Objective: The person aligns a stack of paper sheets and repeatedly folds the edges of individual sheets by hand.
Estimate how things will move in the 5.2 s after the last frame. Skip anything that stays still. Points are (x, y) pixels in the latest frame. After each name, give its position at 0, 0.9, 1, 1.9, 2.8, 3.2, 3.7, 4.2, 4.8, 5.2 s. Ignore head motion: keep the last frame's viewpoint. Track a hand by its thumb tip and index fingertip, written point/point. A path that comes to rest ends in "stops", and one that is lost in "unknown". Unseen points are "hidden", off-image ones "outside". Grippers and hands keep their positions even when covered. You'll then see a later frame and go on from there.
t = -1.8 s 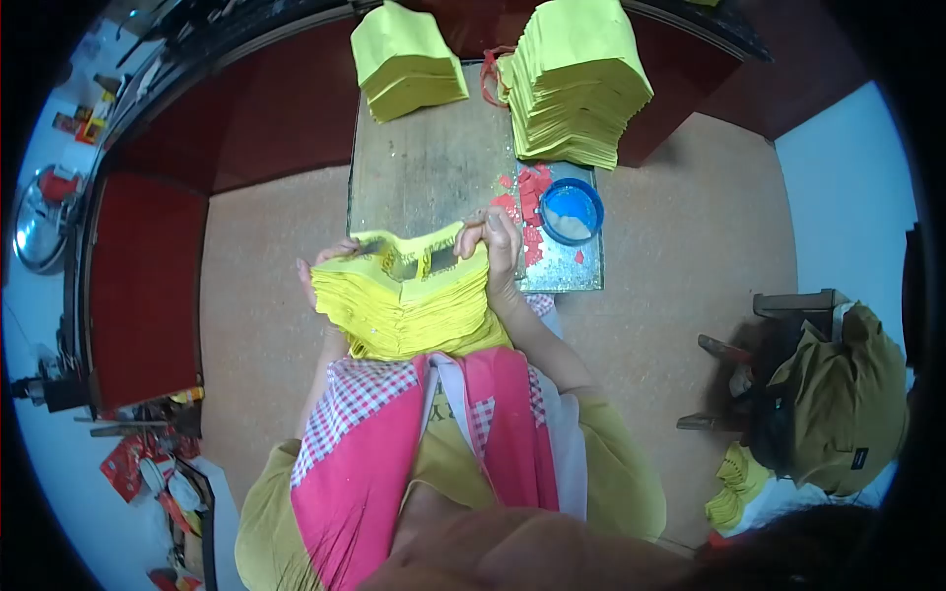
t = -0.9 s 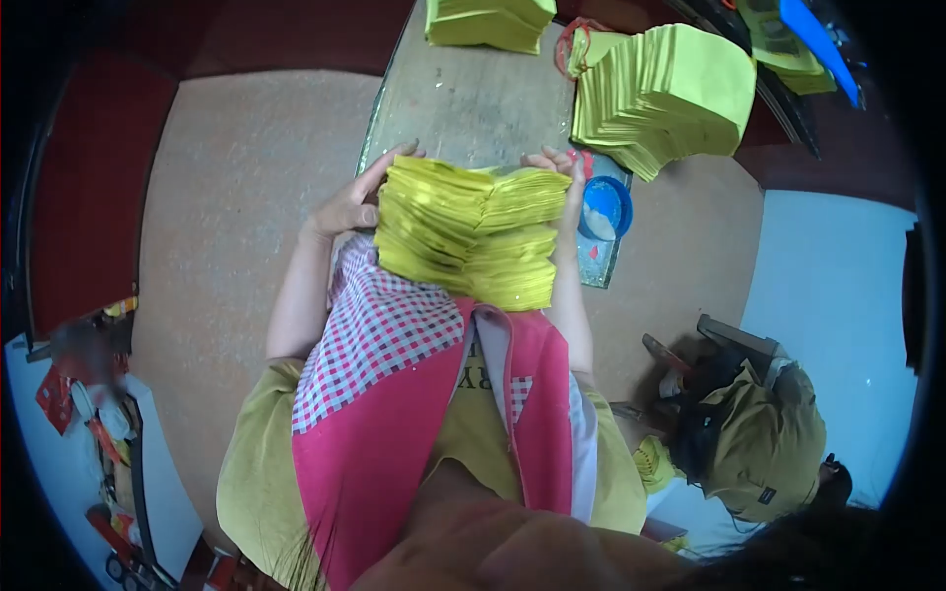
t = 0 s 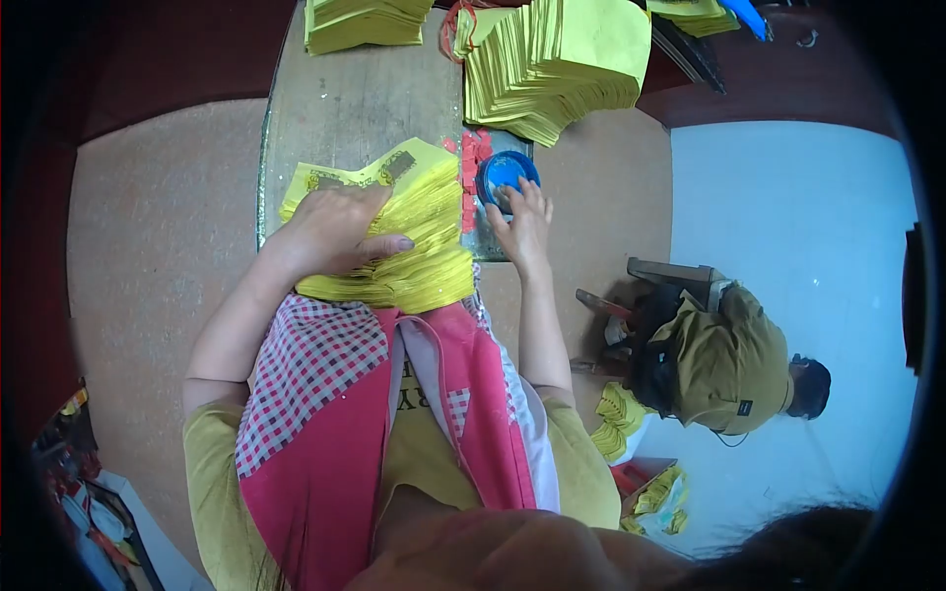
thick stack of yellow paper sheets: (396, 236) (372, 247) (374, 252) (374, 246) (371, 242) stops
yellow paper sheet: hidden hidden hidden (399, 164) (387, 152) (379, 156) (383, 166) (371, 113) (346, 112) hidden
yellow paper sheet: hidden hidden hidden hidden hidden hidden hidden hidden (383, 166) (343, 97)
left hand: (400, 247)/(385, 194) (365, 160)/(372, 131) (362, 167)/(367, 141) (377, 172)/(375, 160) (371, 173)/(372, 156) (371, 153)/(370, 147) (372, 163)/(366, 165) (368, 108)/(370, 96) (372, 173)/(381, 167) (371, 156)/(377, 147)
right hand: (493, 210)/(506, 191) (422, 183)/(416, 161) (411, 198)/(401, 180) (395, 183)/(409, 157) (386, 163)/(399, 135) (391, 153)/(395, 136) (391, 148)/(401, 133) (398, 178)/(400, 164) (408, 163)/(416, 150) (398, 183)/(406, 156)

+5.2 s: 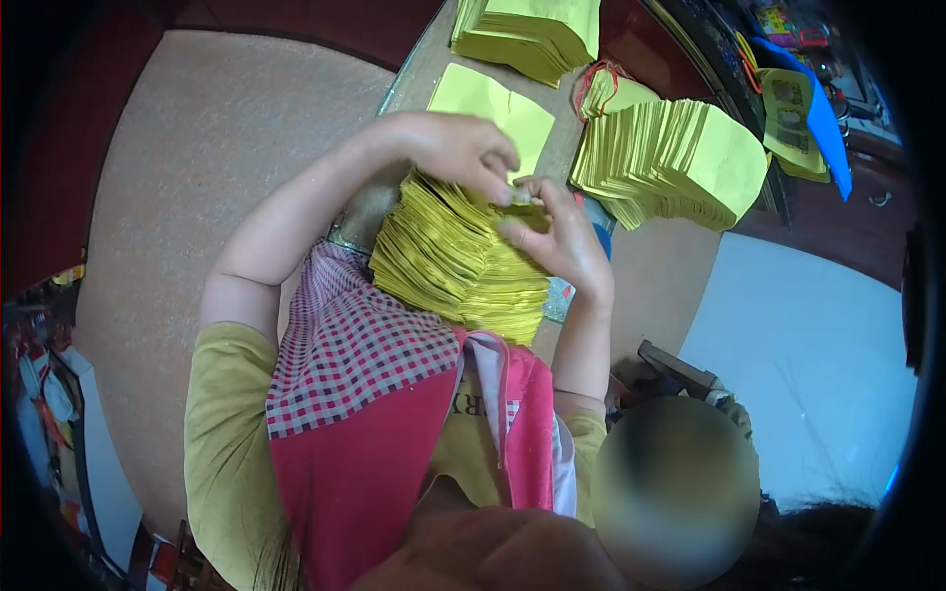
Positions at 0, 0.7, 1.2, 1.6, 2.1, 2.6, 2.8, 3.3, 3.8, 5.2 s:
yellow paper sheet: hidden (507, 183) (486, 124) (486, 124) hidden hidden hidden hidden hidden hidden
yellow paper sheet: hidden hidden (498, 197) (498, 192) (485, 123) (485, 123) hidden hidden hidden hidden
yellow paper sheet: hidden hidden hidden hidden (496, 192) (502, 189) (508, 150) (483, 128) hidden hidden
yellow paper sheet: hidden hidden hidden hidden hidden hidden hidden (507, 207) (514, 154) hidden
left hand: (500, 189)/(503, 180) (497, 181)/(495, 183) (497, 190)/(494, 179) (496, 192)/(490, 190) (490, 191)/(496, 181) (501, 173)/(501, 168) (516, 147)/(523, 137) (492, 214)/(489, 209) (516, 164)/(515, 153) (492, 201)/(495, 192)
right hand: (509, 221)/(524, 199) (512, 232)/(514, 222) (507, 215)/(523, 208) (520, 230)/(525, 213) (503, 225)/(514, 212) (510, 238)/(516, 219) (504, 240)/(515, 218) (510, 211)/(529, 203) (506, 238)/(519, 216) (513, 213)/(526, 208)

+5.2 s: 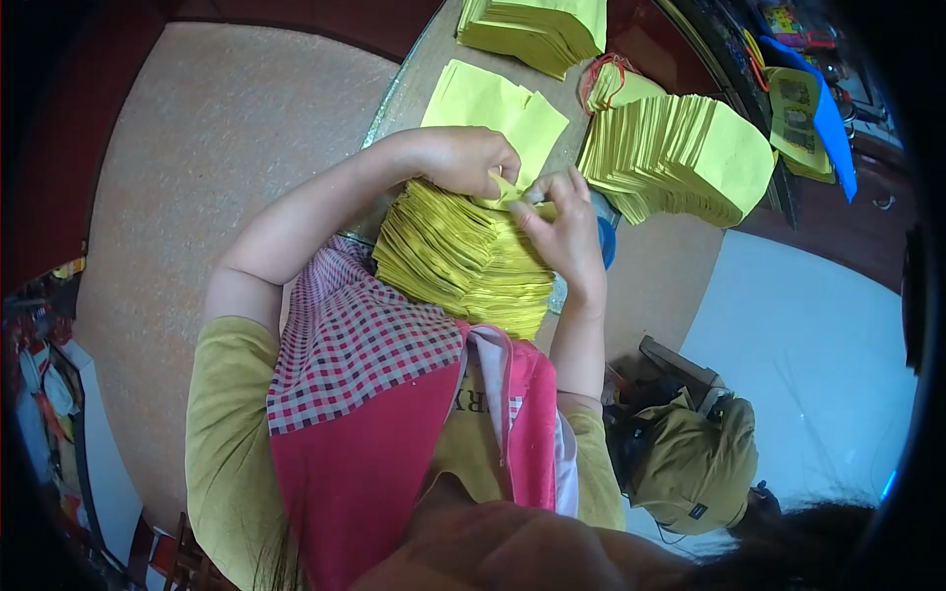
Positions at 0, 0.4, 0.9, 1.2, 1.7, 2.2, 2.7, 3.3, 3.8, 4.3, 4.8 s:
yellow paper sheet: (506, 194) (522, 166) (495, 117) (495, 117) hidden hidden hidden hidden hidden hidden hidden
yellow paper sheet: hidden hidden (503, 191) (508, 201) (495, 115) (495, 115) hidden hidden hidden hidden hidden
yellow paper sheet: hidden hidden hidden hidden (518, 185) (508, 199) (495, 111) (495, 111) hidden hidden hidden
yellow paper sheet: hidden hidden hidden hidden hidden hidden (520, 185) (505, 186) (495, 112) (495, 112) hidden
yellow paper sheet: hidden hidden hidden hidden hidden hidden hidden hidden (504, 186) (509, 186) (495, 112)
left hand: (498, 192)/(501, 183) (518, 139)/(518, 133) (495, 189)/(503, 175) (500, 197)/(499, 193) (502, 189)/(504, 183) (500, 196)/(500, 190) (507, 191)/(512, 184) (499, 187)/(499, 186) (496, 183)/(505, 169) (507, 174)/(503, 172) (495, 186)/(506, 173)
right hand: (519, 205)/(532, 201) (507, 226)/(515, 211) (505, 221)/(523, 209) (531, 199)/(544, 189) (520, 205)/(534, 190) (537, 197)/(548, 191) (521, 204)/(536, 186) (525, 224)/(531, 209) (518, 209)/(529, 196) (524, 221)/(530, 210) (513, 216)/(527, 204)

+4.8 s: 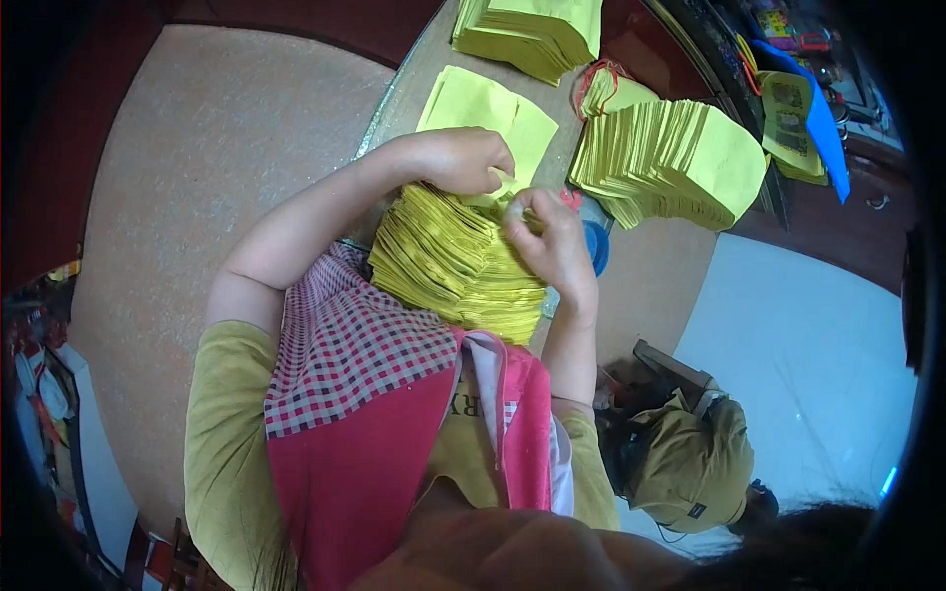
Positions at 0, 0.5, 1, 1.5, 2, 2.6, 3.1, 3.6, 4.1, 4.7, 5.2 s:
yellow paper sheet: (495, 194) (502, 188) (489, 118) (489, 118) (489, 118) hidden hidden hidden hidden hidden hidden
yellow paper sheet: hidden hidden (490, 199) (491, 195) (504, 192) (484, 118) (484, 118) hidden hidden hidden hidden
yellow paper sheet: hidden hidden hidden hidden hidden (499, 200) (508, 191) (507, 163) (486, 124) stops
left hand: (489, 191)/(500, 178) (503, 177)/(498, 173) (498, 187)/(499, 182) (488, 189)/(492, 179) (499, 184)/(500, 181) (482, 201)/(490, 192) (489, 193)/(483, 200) (534, 146)/(536, 136) (493, 189)/(493, 186) (490, 196)/(494, 184) (492, 201)/(499, 197)
right hand: (507, 221)/(521, 210) (515, 229)/(520, 218) (509, 222)/(516, 209) (516, 208)/(530, 196) (514, 215)/(523, 197) (506, 217)/(514, 205) (503, 206)/(522, 201) (504, 234)/(510, 221) (504, 230)/(513, 210) (512, 207)/(524, 192) (528, 209)/(542, 206)

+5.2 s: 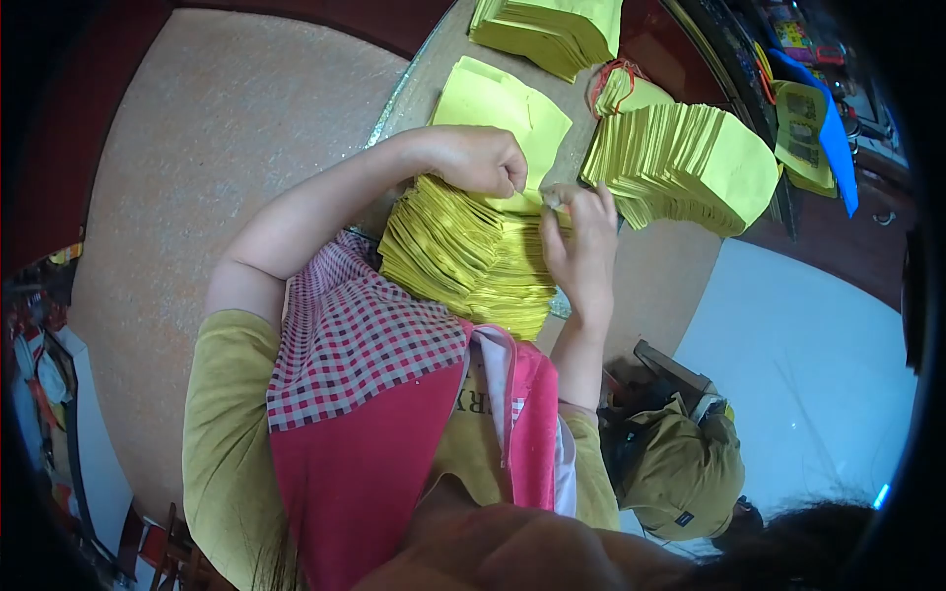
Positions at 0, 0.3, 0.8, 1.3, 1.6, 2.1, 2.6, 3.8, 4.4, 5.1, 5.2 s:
yellow paper sheet: (516, 199) (528, 156) (504, 116) hidden hidden hidden hidden hidden hidden hidden hidden
yellow paper sheet: hidden hidden (512, 195) (531, 154) (509, 116) (509, 116) hidden hidden hidden hidden hidden
yellow paper sheet: hidden hidden hidden hidden (515, 191) (512, 196) (512, 114) hidden hidden hidden hidden
yellow paper sheet: hidden hidden hidden hidden hidden hidden hidden (505, 189) (526, 151) (507, 117) (507, 117)
left hand: (505, 196)/(511, 192) (536, 113)/(537, 104) (504, 189)/(511, 179) (530, 129)/(533, 114) (510, 198)/(517, 185) (511, 190)/(504, 193) (512, 196)/(520, 176) (512, 186)/(516, 171) (536, 113)/(539, 103) (503, 201)/(505, 196) (510, 194)/(512, 192)
right hand: (541, 206)/(555, 203) (511, 234)/(529, 211) (525, 216)/(539, 209) (516, 231)/(520, 211) (523, 207)/(539, 193) (545, 209)/(553, 197) (523, 206)/(537, 189) (515, 223)/(529, 216) (511, 236)/(520, 213) (535, 199)/(549, 195) (541, 214)/(551, 205)

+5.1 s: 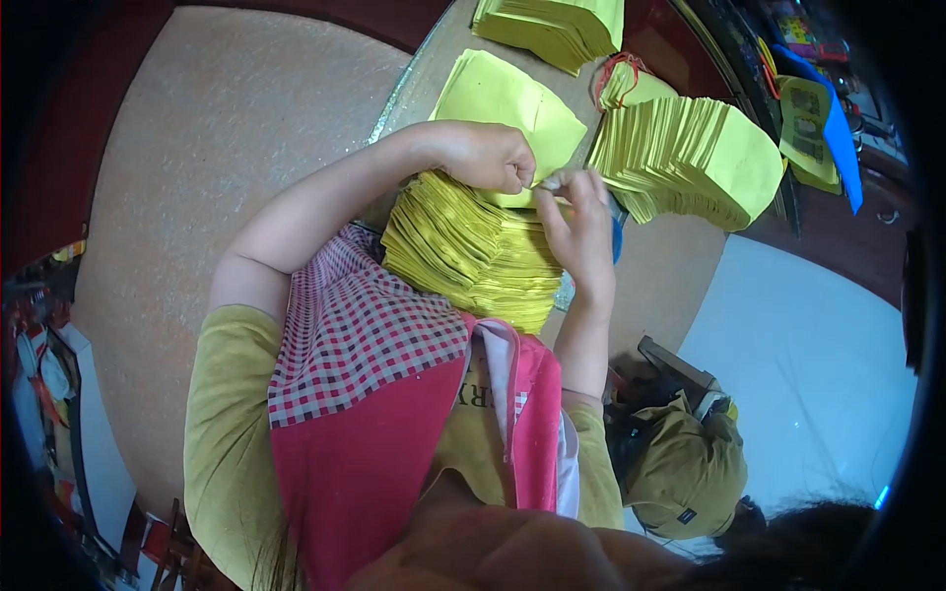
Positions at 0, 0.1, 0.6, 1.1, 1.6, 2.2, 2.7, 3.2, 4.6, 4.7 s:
yellow paper sheet: (514, 197) (516, 189) (509, 109) (509, 109) hidden hidden hidden hidden hidden hidden
yellow paper sheet: hidden hidden (511, 192) (516, 193) (509, 108) (509, 108) hidden hidden hidden hidden
yellow paper sheet: hidden hidden hidden hidden (514, 190) (515, 191) (510, 108) (510, 108) hidden hidden
right hand: (539, 192)/(552, 188) (545, 207)/(555, 198) (521, 206)/(537, 197) (552, 210)/(559, 198) (524, 203)/(544, 192) (533, 222)/(544, 209) (524, 208)/(535, 203) (542, 211)/(550, 204) (528, 209)/(541, 197) (527, 210)/(540, 200)

